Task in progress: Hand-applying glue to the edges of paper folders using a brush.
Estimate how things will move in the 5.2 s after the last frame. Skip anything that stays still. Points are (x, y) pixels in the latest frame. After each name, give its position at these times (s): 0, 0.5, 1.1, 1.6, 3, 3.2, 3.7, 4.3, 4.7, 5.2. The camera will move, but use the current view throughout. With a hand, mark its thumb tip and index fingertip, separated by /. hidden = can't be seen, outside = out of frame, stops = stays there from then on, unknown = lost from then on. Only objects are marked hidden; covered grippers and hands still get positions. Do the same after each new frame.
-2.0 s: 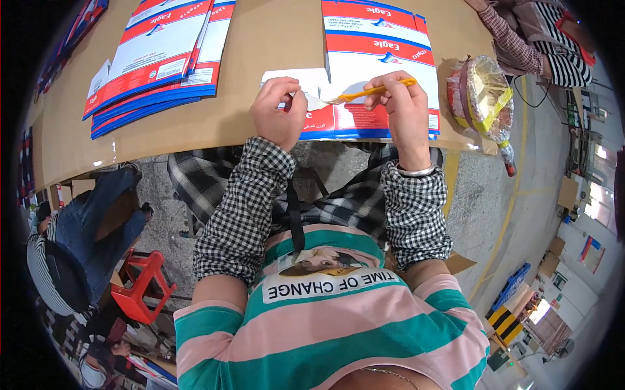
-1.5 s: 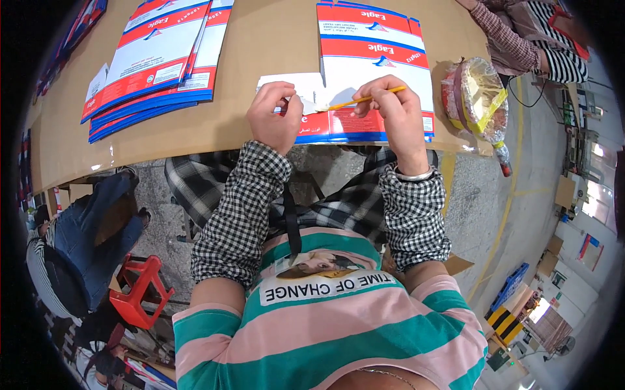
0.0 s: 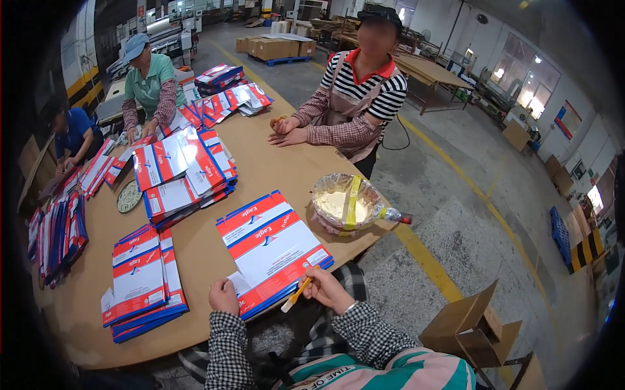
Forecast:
yellow glue brush: (299, 292) (310, 183) (295, 267) (299, 268) (298, 272) (299, 271) (301, 273) (301, 272) stops
left hand: (228, 283)/(227, 283) (228, 273)/(226, 271) (229, 283)/(226, 281) (232, 281)/(230, 280) (230, 282)/(227, 280) (230, 282)/(228, 280) (231, 282)/(228, 279) (229, 281)/(226, 280) (230, 281)/(227, 279) (238, 294)/(223, 281)
right hand: (309, 270)/(303, 279) (340, 187)/(328, 185) (311, 249)/(301, 255) (311, 250)/(302, 257) (310, 252)/(301, 260) stops

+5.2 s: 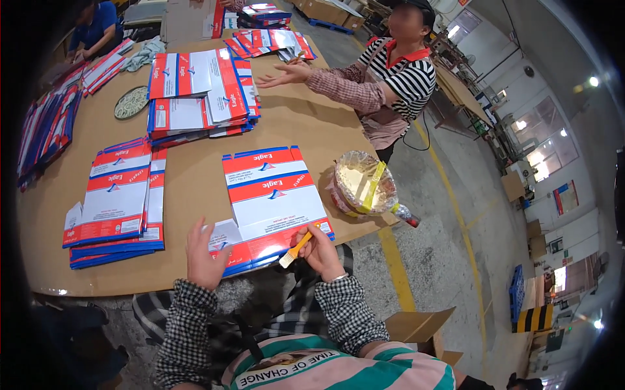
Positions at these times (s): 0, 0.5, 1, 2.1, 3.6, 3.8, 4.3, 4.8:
yellow glue brush: (299, 246) (303, 252) (305, 254) (277, 271) (319, 255) (379, 210) (298, 195) (296, 179)
bunch of red, white and blue Eagle paper folders: (275, 206) (266, 213) (264, 212) (261, 206) (244, 210) (241, 203) (248, 203) (230, 190)
left hand: (222, 248)/(209, 229) (236, 286)/(218, 256) (228, 282)/(219, 260) (216, 269)/(212, 256) (197, 253)/(190, 238) (193, 251)/(186, 237) (183, 257)/(176, 240) (171, 247)/(154, 220)
right hand: (310, 225)/(300, 232) (314, 230)/(305, 236) (316, 231)/(307, 238) (286, 245)/(267, 245) (347, 229)/(330, 240) (392, 210)/(377, 206) (276, 227)/(278, 207) (278, 206)/(274, 187)

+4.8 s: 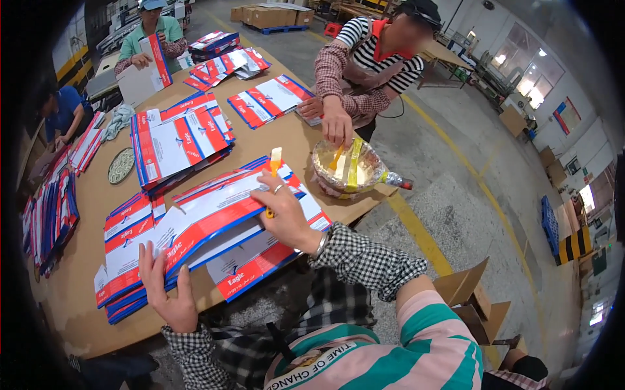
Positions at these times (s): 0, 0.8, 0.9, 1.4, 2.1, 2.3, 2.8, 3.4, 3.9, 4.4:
yellow glue brush: (273, 180) (264, 201) (263, 201) (268, 200) (266, 202) (268, 199) (283, 188) (294, 234) (276, 220) (272, 220)
bunch of red, white and blue Eagle paper folders: (212, 208) (199, 237) (195, 236) (190, 228) (174, 226) (180, 232) (213, 219) (294, 215) (218, 243) (222, 241)
left hand: (180, 271)/(158, 251) (251, 242)/(257, 230) (249, 240)/(257, 226) (247, 235)/(253, 223) (245, 233)/(246, 224) (242, 234)/(246, 223) (242, 230)/(250, 216) (237, 238)/(219, 220) (237, 242)/(230, 231) (231, 237)/(228, 233)
right hand: (266, 209)/(255, 194) (254, 236)/(246, 223) (255, 235)/(245, 222) (261, 229)/(245, 217) (259, 229)/(243, 217) (256, 229)/(243, 216) (271, 220)/(265, 204) (276, 226)/(273, 219) (256, 249)/(256, 230) (253, 245)/(249, 230)

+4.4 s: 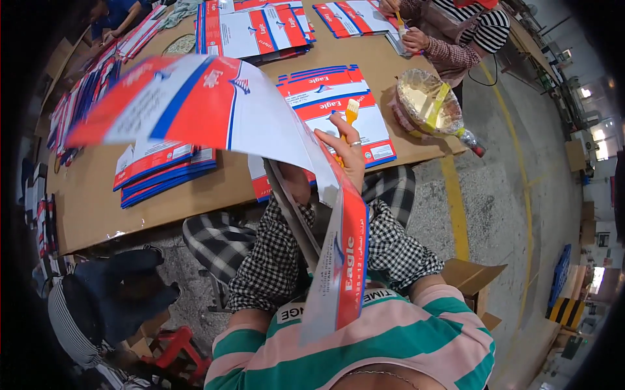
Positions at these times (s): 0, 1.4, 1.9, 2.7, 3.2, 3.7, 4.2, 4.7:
yellow glue brush: (347, 129) (372, 141) (376, 138) (408, 102) (393, 118) (371, 139) (365, 130) (355, 135)
bunch of red, white and blue Eagle paper folders: (278, 136) (235, 145) (181, 145) (208, 145) (211, 154) (223, 155) (225, 120) (220, 117)
left hand: (288, 136)/(285, 132) (290, 165)/(292, 156) (257, 165)/(250, 150) (247, 171)/(243, 162) (259, 179)/(258, 173) (282, 173)/(272, 160) (304, 155)/(303, 143) (312, 152)/(308, 139)
right hand: (316, 150)/(318, 132) (346, 153)/(354, 138) (354, 152)/(356, 134) (384, 130)/(382, 109) (376, 144)/(371, 134) (347, 167)/(352, 141) (335, 155)/(352, 120) (332, 160)/(335, 131)

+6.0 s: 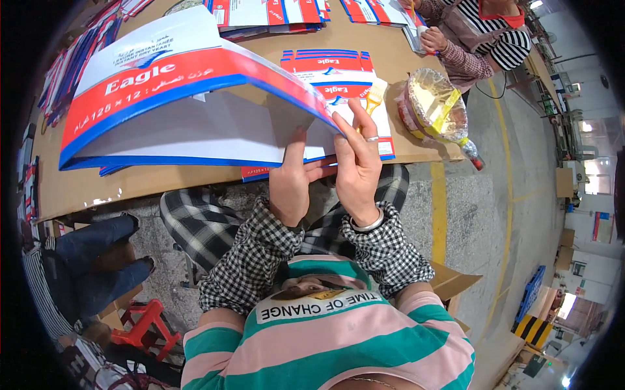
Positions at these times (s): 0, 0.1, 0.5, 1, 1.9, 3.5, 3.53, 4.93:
yellow glue brush: (367, 111) (368, 111) (367, 114) (356, 117) (352, 127) (392, 132) (392, 131) (400, 129)
bunch of red, white and blue Eagle paper folders: (229, 88) (229, 87) (231, 87) (217, 83) (206, 126) (160, 89) stops
left hand: (304, 137)/(313, 126) (306, 138)/(314, 126) (306, 144)/(317, 132) (309, 141)/(315, 130) (288, 148)/(295, 135) (285, 168)/(269, 123) (286, 169)/(269, 124) (286, 129)/(276, 125)
right hand: (341, 138)/(337, 115) (339, 139)/(335, 117) (338, 142)/(334, 120) (327, 146)/(323, 126) (323, 151)/(333, 121) (373, 151)/(386, 116) (373, 151)/(386, 117) (417, 129)/(397, 114)

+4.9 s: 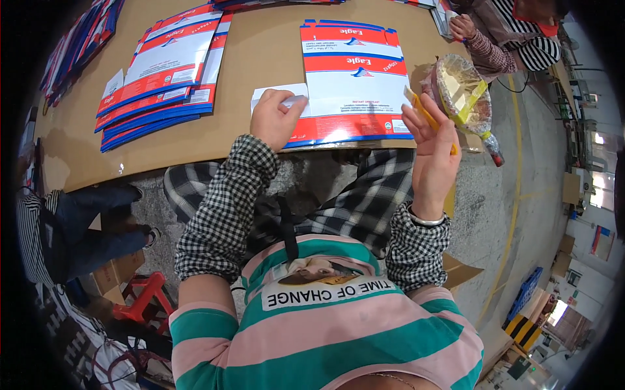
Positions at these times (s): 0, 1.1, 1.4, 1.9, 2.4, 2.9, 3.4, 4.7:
yellow glue brush: (430, 119) (483, 88) (462, 80) (471, 84) (476, 105) (348, 110) (363, 133) (349, 135)
left hand: (303, 105)/(292, 100) (291, 105)/(284, 105) (286, 102)/(281, 105) (284, 101)/(281, 104) (285, 102)/(282, 102) (275, 100)/(269, 91) (281, 117)/(275, 102) (270, 127)/(263, 101)
right hand: (448, 122)/(427, 102) (495, 83)/(491, 84) (467, 71)/(465, 74) (479, 76)/(475, 79) (495, 105)/(487, 103) (377, 91)/(362, 86) (383, 118)/(371, 110) (369, 113)/(352, 108)

